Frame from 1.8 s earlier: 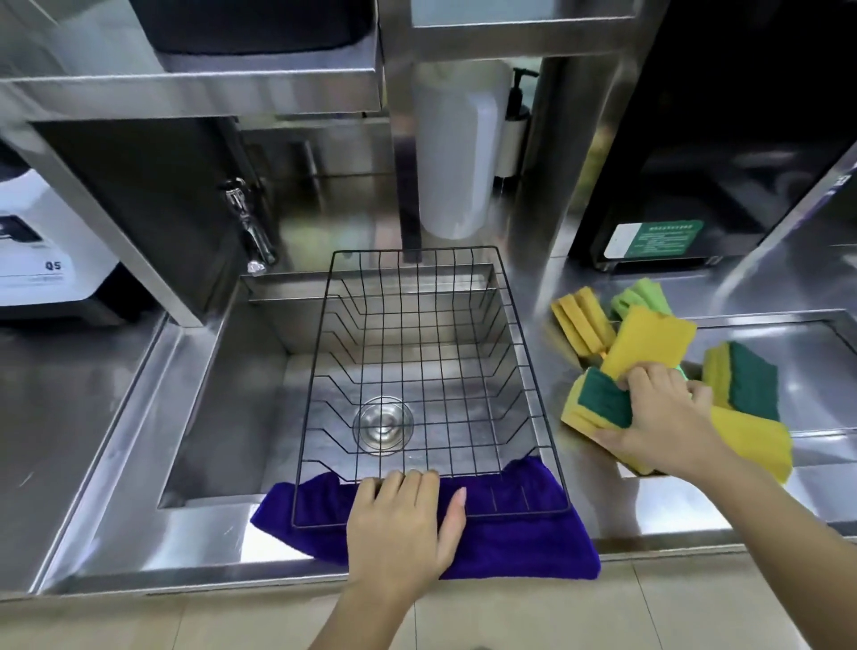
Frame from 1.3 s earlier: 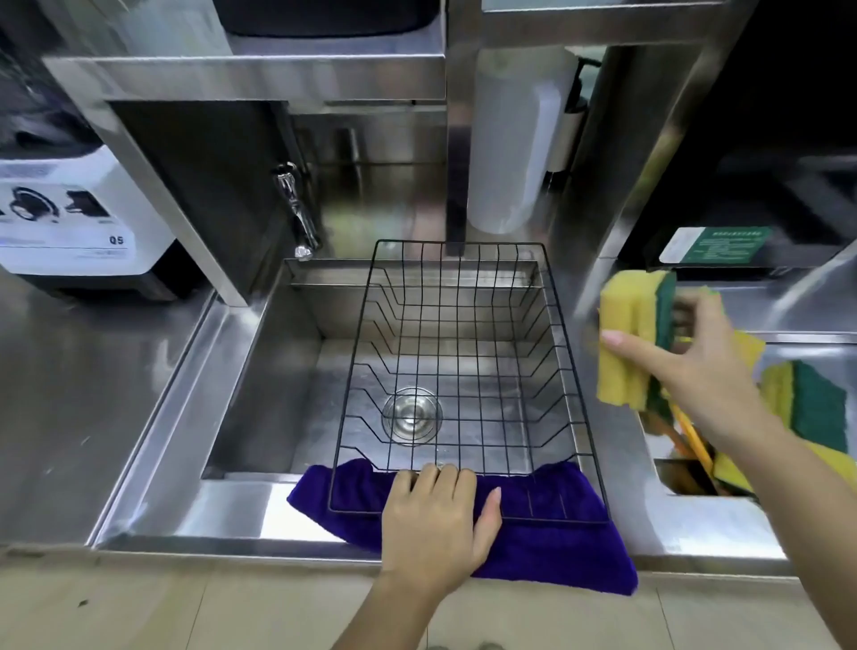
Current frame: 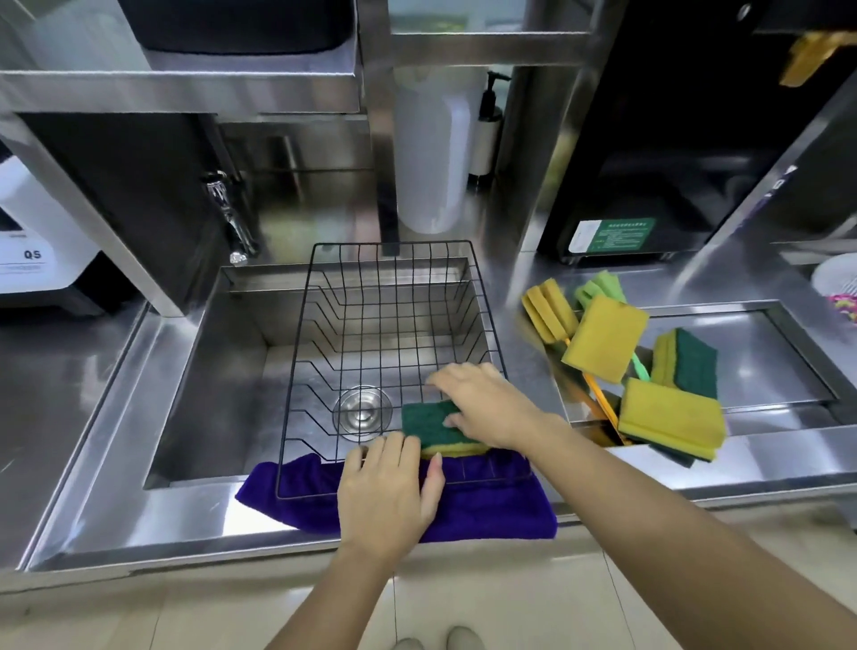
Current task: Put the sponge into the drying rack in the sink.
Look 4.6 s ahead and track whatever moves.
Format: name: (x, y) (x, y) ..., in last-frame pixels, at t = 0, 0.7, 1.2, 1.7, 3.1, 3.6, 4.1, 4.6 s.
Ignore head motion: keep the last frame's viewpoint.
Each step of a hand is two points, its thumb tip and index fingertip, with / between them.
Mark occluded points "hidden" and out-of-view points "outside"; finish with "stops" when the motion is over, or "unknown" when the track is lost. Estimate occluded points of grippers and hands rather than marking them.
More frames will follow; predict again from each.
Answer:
yellow sponge with dark green scouring pad: (672, 420) (656, 420) (558, 336) (413, 346) (427, 374) (430, 378) (436, 374) (436, 374)
yellow sponge with green scouring pad: (605, 338) (605, 338) (605, 338) (605, 338) (605, 338) (605, 338) (600, 331) (615, 315)
left hand: (432, 447)/(410, 452) (512, 457)/(478, 456) (435, 441)/(408, 449) (436, 442)/(413, 458) (431, 443)/(415, 459) (431, 443)/(415, 461) (454, 443)/(432, 450) (482, 446)/(458, 456)
right hand: (444, 411)/(425, 376) (639, 434)/(641, 362) (542, 348)/(567, 292) (419, 381)/(429, 312) (454, 405)/(406, 363) (433, 370)/(429, 376) (599, 318)/(625, 294) (586, 332)/(608, 323)

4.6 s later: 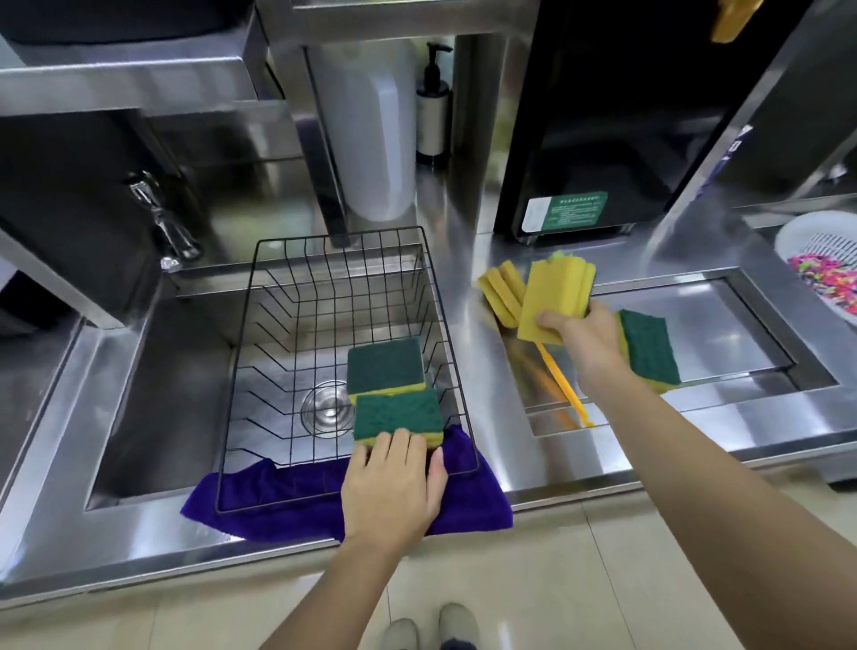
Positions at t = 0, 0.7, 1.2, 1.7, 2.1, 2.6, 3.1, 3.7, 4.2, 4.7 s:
yellow sponge with green scouring pad: (556, 299) (372, 282) (359, 323) (371, 325) (376, 325) (386, 322) stops
yellow sponge with green scouring pad: (647, 348) (647, 348) (647, 348) (647, 348) (647, 348) (647, 348) (639, 351) (599, 271) (398, 259) (375, 277)
left hand: (431, 441)/(410, 452) (402, 436)/(381, 448) (402, 438)/(381, 447) (400, 437)/(381, 449) (398, 438)/(380, 450) (409, 438)/(388, 444) (479, 437)/(445, 444) (422, 440)/(389, 447) (420, 443)/(392, 450) (421, 445)/(396, 450)
right hand: (534, 316)/(559, 304) (362, 306)/(387, 265) (364, 351)/(362, 318) (389, 342)/(379, 321) (378, 337)/(381, 327) (494, 303)/(497, 277) (619, 365)/(664, 358) (594, 284)/(611, 283) (401, 281)/(422, 241) (394, 296)/(379, 253)

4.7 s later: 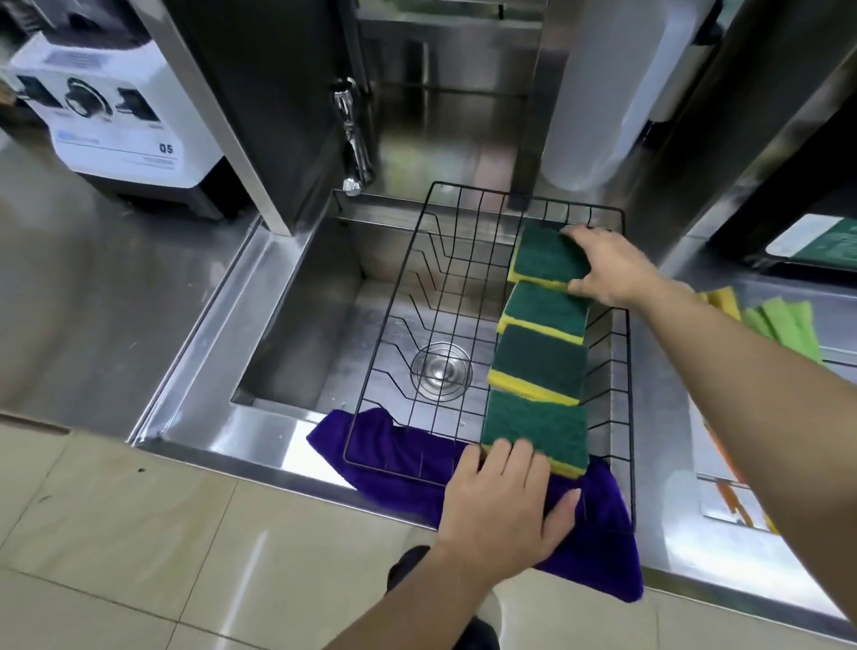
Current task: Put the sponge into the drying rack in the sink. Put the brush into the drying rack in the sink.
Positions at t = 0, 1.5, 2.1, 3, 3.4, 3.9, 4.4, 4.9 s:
yellow sponge brush with orange handle: hidden (712, 349) (664, 207) (442, 311) stops
green sponge brush with green handle: (787, 331) (787, 331) (787, 331) (787, 331) (787, 331) (787, 331) (788, 380) (747, 227)
left hand: (567, 477)/(527, 463) (558, 470)/(529, 444) (561, 472)/(528, 455) (563, 472)/(524, 469) stops
right hand: (563, 285)/(561, 229) (723, 377)/(742, 368) (663, 216)/(705, 193) (449, 348)/(452, 318) (453, 332)/(453, 320) (728, 308)/(775, 270) (806, 421)/(812, 418) (708, 242)/(725, 291)

